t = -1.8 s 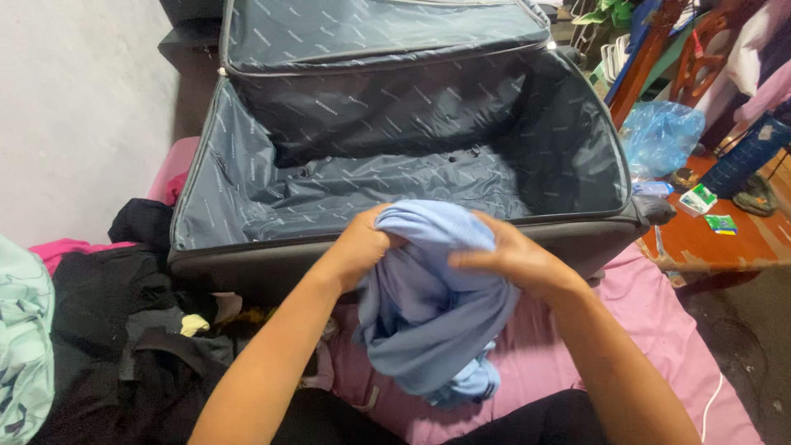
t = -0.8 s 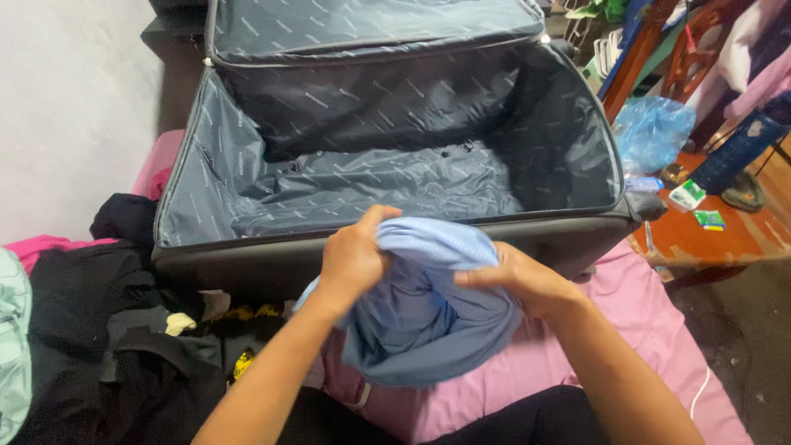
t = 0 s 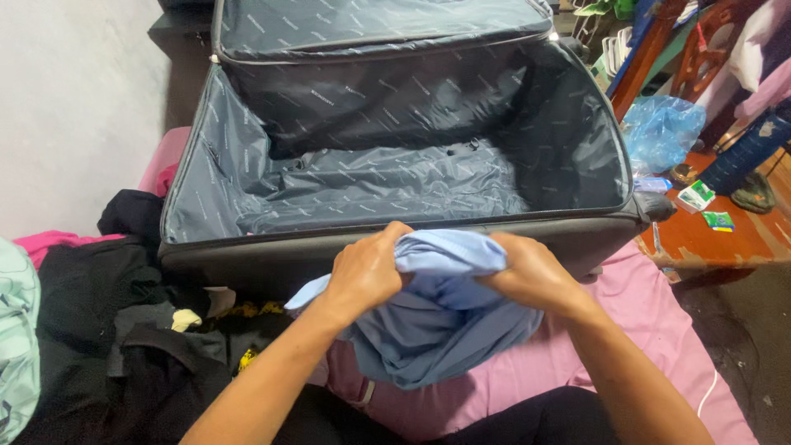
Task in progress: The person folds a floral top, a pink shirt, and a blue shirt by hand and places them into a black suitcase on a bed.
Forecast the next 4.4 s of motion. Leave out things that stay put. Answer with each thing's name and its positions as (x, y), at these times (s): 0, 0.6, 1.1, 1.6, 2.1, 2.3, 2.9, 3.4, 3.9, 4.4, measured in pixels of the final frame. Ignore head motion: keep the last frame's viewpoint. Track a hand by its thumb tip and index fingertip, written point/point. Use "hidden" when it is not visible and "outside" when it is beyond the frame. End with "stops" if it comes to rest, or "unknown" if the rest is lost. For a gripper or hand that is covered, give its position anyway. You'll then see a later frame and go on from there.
light blue ribbed shirt: (439, 307) (429, 322) (413, 312) (463, 288) (468, 292) (453, 276) (424, 320) (466, 278) (484, 286) (469, 293)
left hand: (410, 273)/(412, 235) (440, 279)/(454, 283) (428, 259)/(437, 257) (469, 288)/(445, 277) (448, 278)/(445, 267) (411, 228)/(413, 236) (430, 216)/(426, 208) (437, 291)/(417, 266) (463, 272)/(457, 249) (436, 255)/(432, 257)
right hand: (468, 279)/(470, 259) (463, 256)/(486, 211) (462, 268)/(461, 259) (548, 186)/(541, 192) (594, 167)/(587, 165) (605, 169)/(602, 165) (444, 276)/(439, 255) (546, 194)/(527, 193) (558, 196)/(536, 192) (572, 197)/(567, 191)

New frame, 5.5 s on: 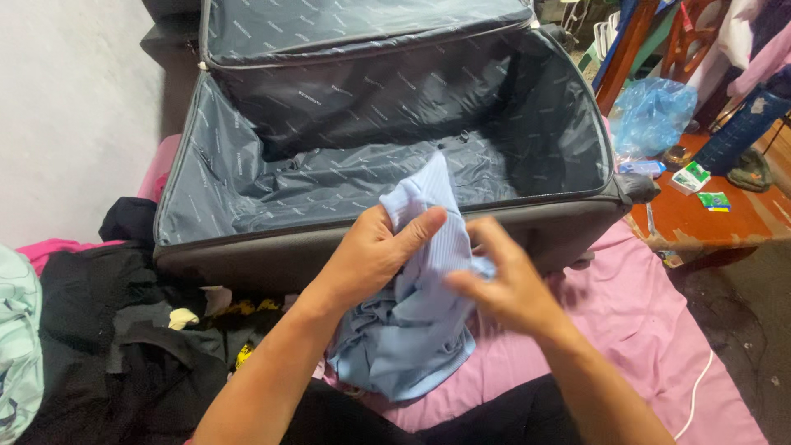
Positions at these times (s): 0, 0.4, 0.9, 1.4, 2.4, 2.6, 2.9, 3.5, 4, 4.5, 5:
light blue ribbed shirt: (414, 297) (396, 310) (399, 316) (420, 309) (444, 282) (441, 283) (432, 279) (434, 288) (474, 294) (435, 299) (422, 224)
left hand: (442, 221)/(452, 221) (411, 239)/(411, 233) (427, 266)/(424, 235) (397, 259)/(408, 253) (421, 301)/(404, 273) (407, 279)/(405, 245) (385, 226)/(387, 214) (414, 248)/(402, 238) (445, 308)/(440, 290) (364, 272)/(358, 246) (313, 238)/(379, 239)
right hand: (452, 271)/(456, 243) (467, 256)/(470, 244) (434, 285)/(436, 249) (477, 248)/(474, 234) (577, 206)/(510, 197) (554, 211)/(538, 203) (577, 194)/(565, 200) (549, 222)/(557, 170) (531, 221)/(528, 212) (515, 261)/(530, 215) (521, 237)/(494, 235)

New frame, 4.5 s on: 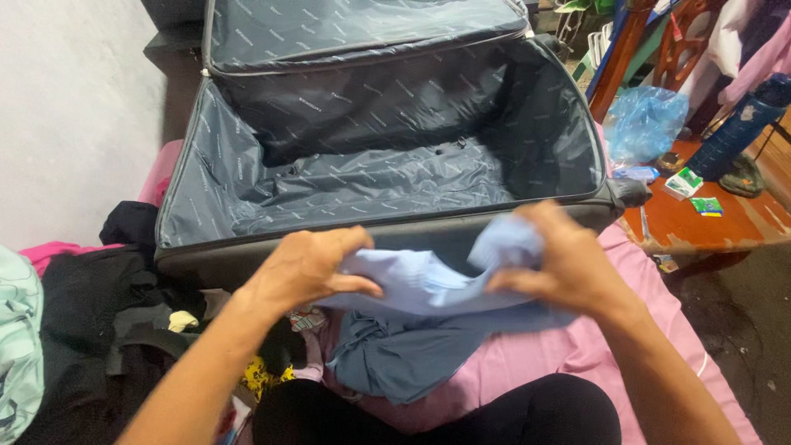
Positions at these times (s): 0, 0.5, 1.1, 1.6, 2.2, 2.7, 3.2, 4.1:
light blue ribbed shirt: (433, 303) (420, 229) (411, 295) (422, 280) (434, 197) (429, 288) (431, 282) (426, 287)
left hand: (362, 276)/(357, 250) (312, 242)/(377, 244) (385, 316)/(388, 324) (295, 233)/(306, 222) (196, 76)/(242, 95) (288, 250)/(297, 255) (339, 297)/(331, 292) (328, 308)/(343, 313)
right hand: (511, 265)/(526, 220) (516, 241)/(490, 240) (453, 288)/(451, 293) (568, 225)/(536, 216) (731, 59)/(660, 83) (555, 248)/(537, 244) (556, 266)/(558, 260) (517, 279)/(523, 280)

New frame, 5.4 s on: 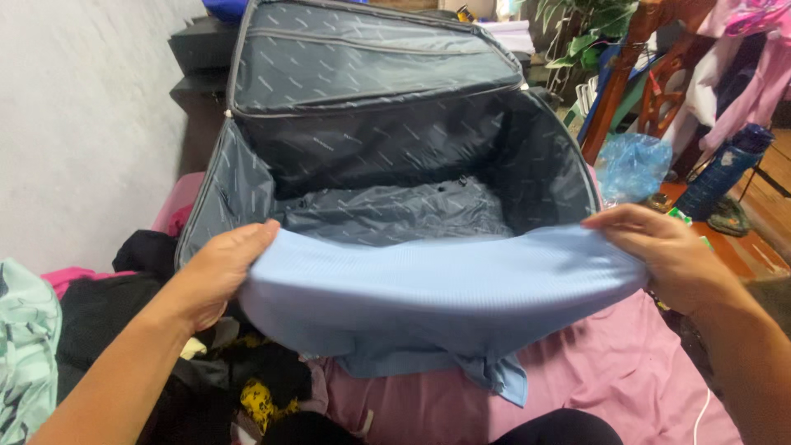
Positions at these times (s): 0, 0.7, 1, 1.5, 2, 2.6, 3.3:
light blue ribbed shirt: (439, 303) (426, 316) (424, 189) (424, 26) (418, 289) (420, 280) (437, 226)
left hand: (266, 219)/(291, 235) (247, 261)/(238, 264) (161, 38)/(174, 49) outside (263, 353)/(264, 338) (374, 239)/(365, 225) (419, 209)/(399, 164)
right hand: (611, 219)/(594, 211) (627, 294)/(603, 271) (672, 87)/(661, 67) outside (579, 329)/(564, 321) (491, 240)/(476, 230) (449, 166)/(453, 147)

